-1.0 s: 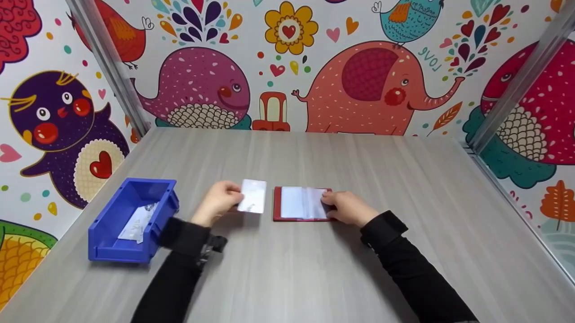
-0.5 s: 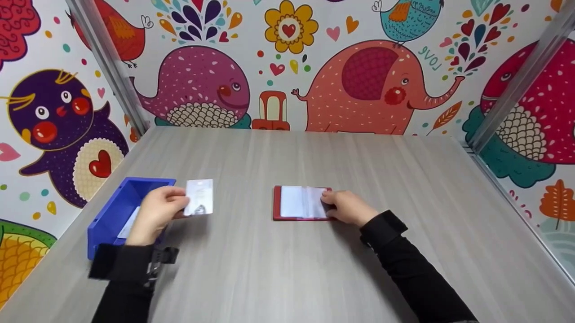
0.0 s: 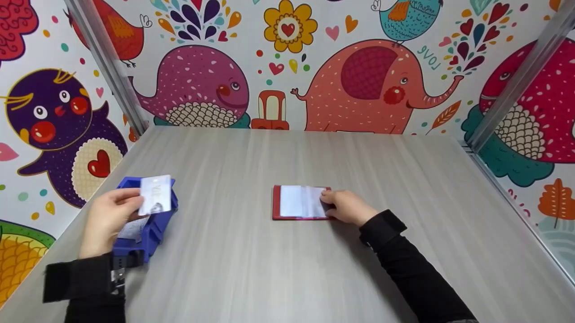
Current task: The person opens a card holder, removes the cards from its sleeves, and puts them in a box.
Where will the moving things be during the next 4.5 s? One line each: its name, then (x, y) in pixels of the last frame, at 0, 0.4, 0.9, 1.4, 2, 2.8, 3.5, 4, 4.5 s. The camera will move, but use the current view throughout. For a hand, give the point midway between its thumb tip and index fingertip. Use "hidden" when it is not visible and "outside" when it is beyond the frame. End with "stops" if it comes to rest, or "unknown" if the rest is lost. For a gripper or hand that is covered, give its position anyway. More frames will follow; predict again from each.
white printed card: (155, 195) (135, 198) (135, 202) (136, 221) stops
left hand: (141, 200) (123, 203) (119, 204) (123, 203) (147, 191) (250, 192) (276, 204) (277, 211) (275, 219)

